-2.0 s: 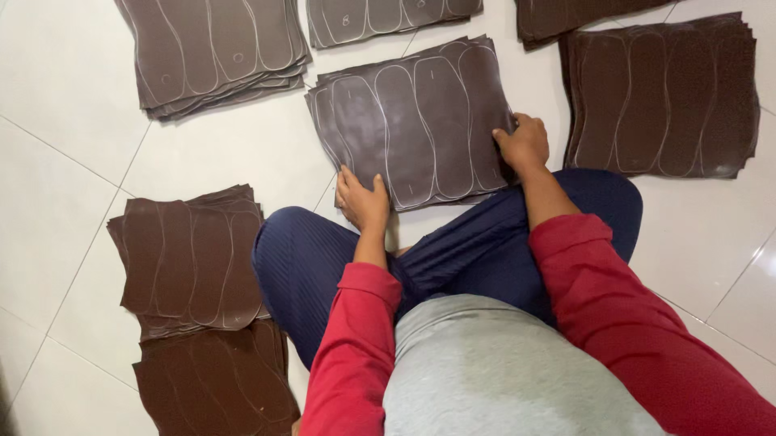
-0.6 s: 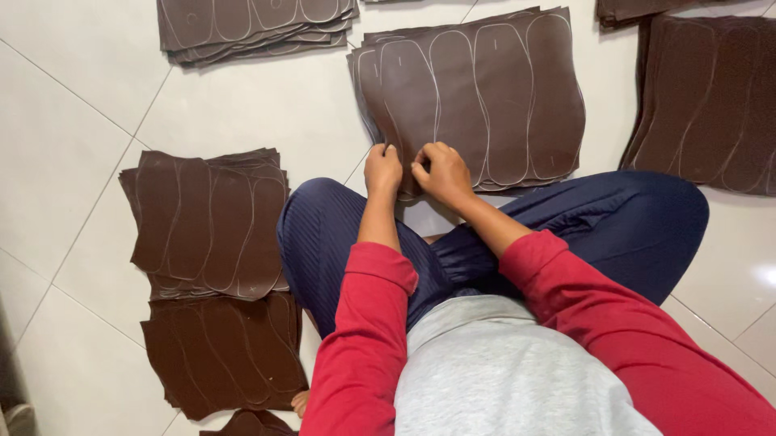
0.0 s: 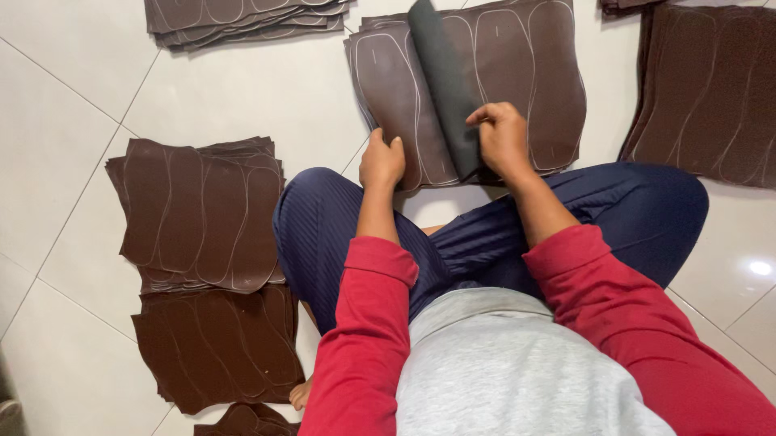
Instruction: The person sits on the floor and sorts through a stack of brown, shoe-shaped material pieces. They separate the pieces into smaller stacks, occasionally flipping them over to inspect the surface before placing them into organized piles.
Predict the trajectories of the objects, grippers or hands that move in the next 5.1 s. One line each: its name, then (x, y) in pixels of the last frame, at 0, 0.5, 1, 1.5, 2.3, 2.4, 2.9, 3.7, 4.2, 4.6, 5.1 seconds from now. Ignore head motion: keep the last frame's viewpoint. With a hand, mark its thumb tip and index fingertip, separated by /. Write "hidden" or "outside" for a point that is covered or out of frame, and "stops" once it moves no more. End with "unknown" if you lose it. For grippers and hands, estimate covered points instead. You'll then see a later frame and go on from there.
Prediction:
brown sheets marked 1: (491, 92) (481, 93) (482, 94) (484, 90) (485, 94) (486, 94) (487, 93) (482, 93) (458, 101) (461, 104) (465, 108)
left hand: (397, 140)/(380, 131) (406, 135)/(394, 137) (412, 124)/(405, 117) (424, 126)/(414, 115) (433, 139)/(437, 135) (432, 145)/(435, 134) (398, 135)/(384, 128) (378, 104)/(374, 117) (389, 118)/(378, 130) (389, 142)/(376, 143) (397, 140)/(385, 144)
right hand: (485, 120)/(472, 121) (445, 144)/(432, 136) (451, 152)/(437, 145) (447, 145)/(441, 135) (433, 142)/(449, 131) (432, 141)/(444, 132) (453, 133)/(459, 130) (420, 159)/(424, 140) (435, 138)/(437, 115) (456, 147)/(491, 85) (452, 117)/(475, 67)

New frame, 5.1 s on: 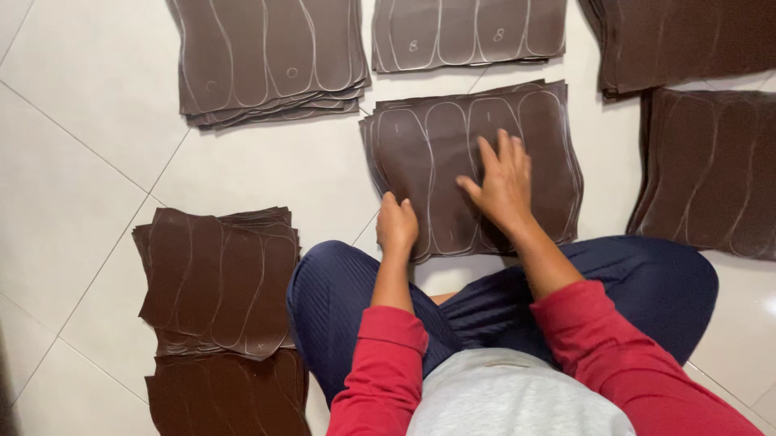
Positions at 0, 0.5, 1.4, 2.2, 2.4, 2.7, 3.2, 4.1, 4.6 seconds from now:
brown sheets marked 1: (473, 170) (484, 174) (491, 172) (494, 174) (496, 174) (497, 174) (492, 213) hidden hidden
brown sheet marked 0: (269, 46) (269, 46) (269, 46) (271, 41) (270, 40) (273, 42) (432, 102) (468, 163) (462, 160)
left hand: (407, 199)/(395, 202) (415, 212)/(414, 189) (428, 204)/(423, 198) (428, 208)/(421, 198) (425, 209)/(420, 197) (428, 202)/(424, 197) (417, 184)/(422, 186) (396, 165)/(384, 162) (392, 170)/(380, 164)
right hand: (460, 181)/(482, 136) (358, 77)/(365, 69) (365, 76)/(381, 65) (363, 77)/(370, 70) (355, 67)/(361, 64) (349, 62)/(362, 60) (542, 117)/(534, 109) (544, 215)/(558, 217) (535, 197)/(552, 190)

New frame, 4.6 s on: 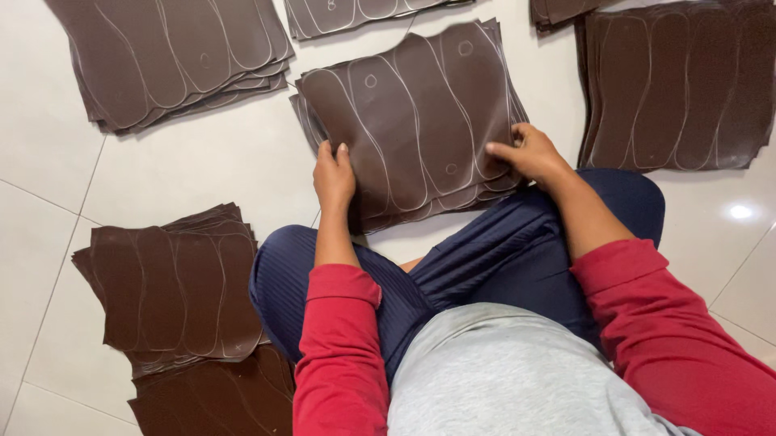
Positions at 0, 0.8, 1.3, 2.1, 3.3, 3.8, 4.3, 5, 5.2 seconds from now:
brown sheet marked 0: (410, 121) (405, 121) (403, 128) (403, 139) stops
brown sheet marked 5: (576, 8) (576, 8) (576, 8) (576, 8) outside outside outside outside (454, 96)
left hand: (342, 144)/(330, 140) (342, 156)/(327, 147) (342, 168)/(329, 147) (343, 177)/(346, 154) (337, 173)/(343, 166) (337, 173)/(342, 167) (339, 173)/(344, 166) (332, 150)/(352, 160) (322, 139)/(350, 156)
right hand: (491, 147)/(506, 137) (496, 162)/(505, 143) (461, 176)/(462, 129) (456, 162)/(464, 144) (550, 23)/(555, 16) (516, 48)/(537, 27) (532, 30)/(542, 27) (487, 59)/(495, 64) (386, 225)/(382, 213)

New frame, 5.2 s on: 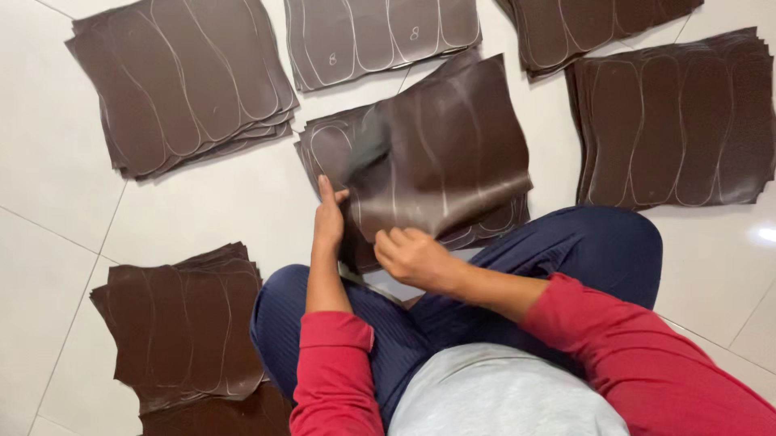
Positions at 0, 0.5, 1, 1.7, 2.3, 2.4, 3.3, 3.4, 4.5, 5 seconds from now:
brown sheet marked 5: (439, 148) (418, 174) (411, 167) (416, 170) (407, 168) (404, 166) (416, 173) (381, 161) stops
brown sheet marked 8: (382, 33) (382, 33) (382, 33) (382, 33) (382, 33) (382, 33) (382, 33) (382, 33) (396, 9) (380, 12)
left hand: (326, 177)/(354, 191) (354, 188)/(347, 199) (352, 187)/(344, 204) (351, 185)/(341, 208) (336, 192)/(321, 180) (335, 194)/(312, 176) (353, 201)/(331, 201) (358, 198)/(321, 189) (370, 200)/(327, 168) (375, 196)/(356, 171)
right hand: (386, 261)/(383, 249) (388, 285)/(370, 275) (491, 131)/(506, 118) (492, 142)/(500, 130) (478, 142)/(494, 124) (472, 146)/(495, 106) (408, 146)/(413, 117) (386, 121)/(385, 101) (362, 44)/(354, 30) (326, 82)/(322, 74)

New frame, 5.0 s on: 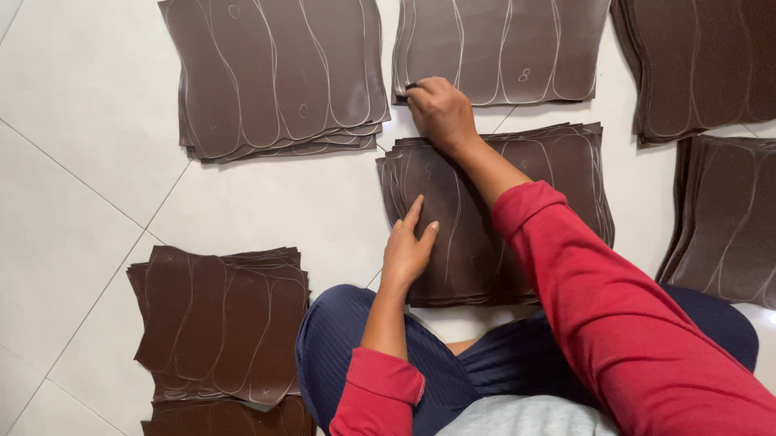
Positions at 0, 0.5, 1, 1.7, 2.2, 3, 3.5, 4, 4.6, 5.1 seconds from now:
brown sheet marked 8: (500, 44) (576, 38) (557, 115) (529, 222) (519, 213) (483, 205) stops
brown sheet marked X: (731, 218) (731, 218) (731, 218) (731, 218) (731, 218) (731, 218) (731, 218) (774, 228) (775, 228) outside
left hand: (436, 225)/(419, 194) (431, 216)/(432, 213) (406, 192)/(425, 203) (425, 203)/(417, 201) (432, 221)/(422, 206) (404, 207)/(402, 207) (402, 206)/(388, 202) (397, 211)/(380, 204) (397, 211)/(382, 205) (394, 202)/(379, 199)
right hand: (412, 97)/(411, 89) outside unknown

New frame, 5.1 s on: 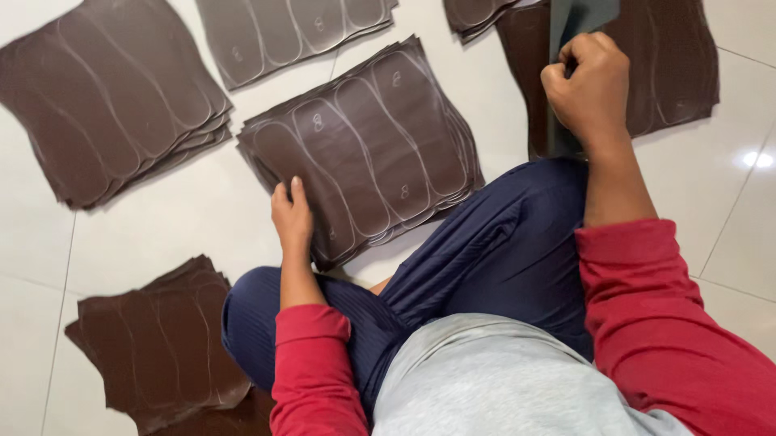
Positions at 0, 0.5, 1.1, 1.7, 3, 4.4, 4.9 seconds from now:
brown sheet marked X: (606, 55) (463, 94) (365, 147) (365, 150) (365, 149) outside (90, 244)
left hand: (297, 179)/(287, 183) (308, 173)/(297, 176) (283, 165)/(309, 170) (313, 163)/(313, 172) (340, 158)/(330, 163) outside (158, 230)/(184, 215)
right hand: (565, 71)/(567, 70) (502, 60)/(491, 31) (322, 187)/(319, 182) (344, 184)/(333, 159) (366, 170)/(358, 151) (377, 203)/(364, 166) (386, 203)/(374, 165)

